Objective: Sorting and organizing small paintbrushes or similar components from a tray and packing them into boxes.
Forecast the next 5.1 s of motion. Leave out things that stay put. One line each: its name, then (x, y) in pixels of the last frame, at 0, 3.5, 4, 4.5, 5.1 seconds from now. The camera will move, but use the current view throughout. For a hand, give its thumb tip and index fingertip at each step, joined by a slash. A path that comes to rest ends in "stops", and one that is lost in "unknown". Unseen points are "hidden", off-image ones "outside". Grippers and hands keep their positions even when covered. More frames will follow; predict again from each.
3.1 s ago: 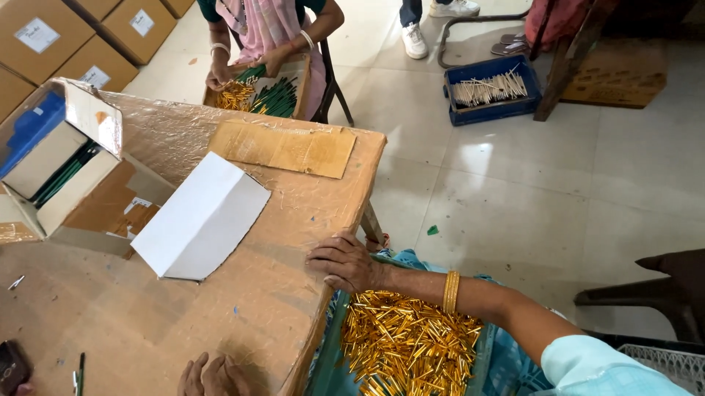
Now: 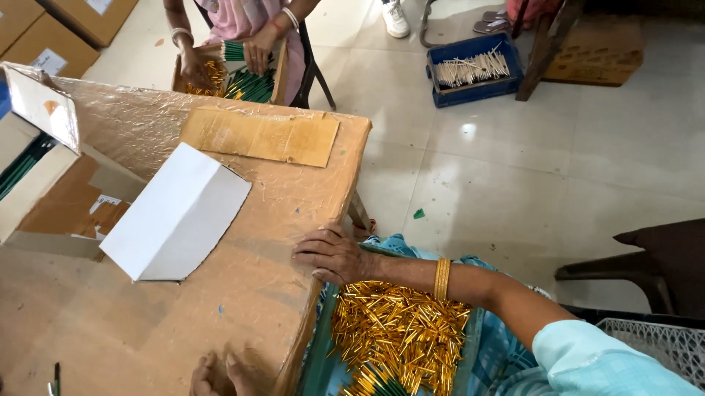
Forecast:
right hand: (311, 274)/(297, 256) (406, 267)/(409, 258) stops

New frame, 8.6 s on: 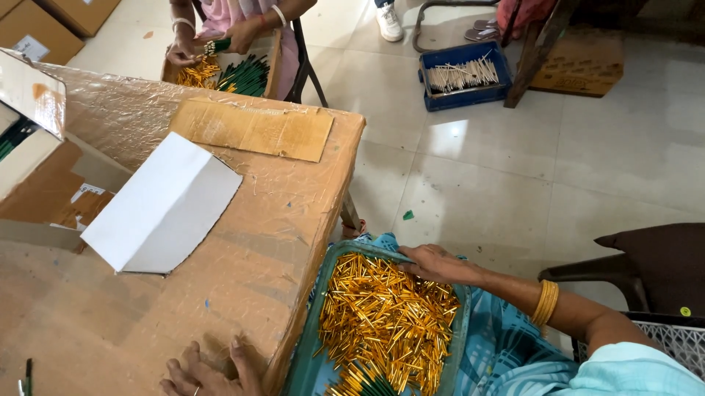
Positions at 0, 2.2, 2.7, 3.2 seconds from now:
right hand: (399, 268)/(400, 258) (327, 268)/(319, 238) stops

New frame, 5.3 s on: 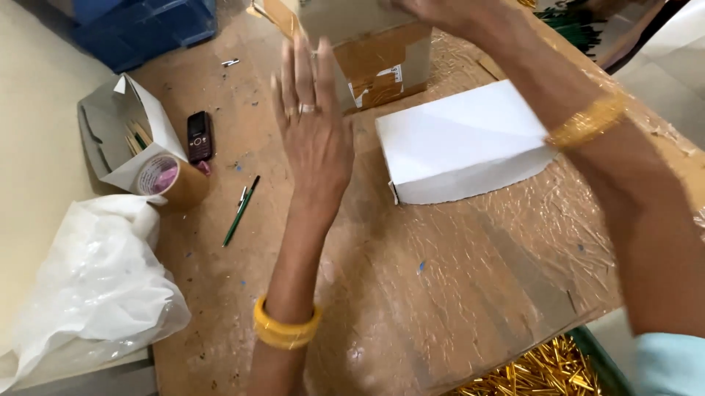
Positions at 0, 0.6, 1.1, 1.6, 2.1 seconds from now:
open brown cardboard box: hidden (358, 15) (354, 21) (357, 6) (364, 0)
bunch of green paintbrush handles: outside outside (335, 13) (337, 5) outside
left hand: (343, 116)/(327, 49) (341, 90)/(344, 38) (343, 92)/(341, 39) (353, 92)/(347, 38) (366, 88)/(360, 33)

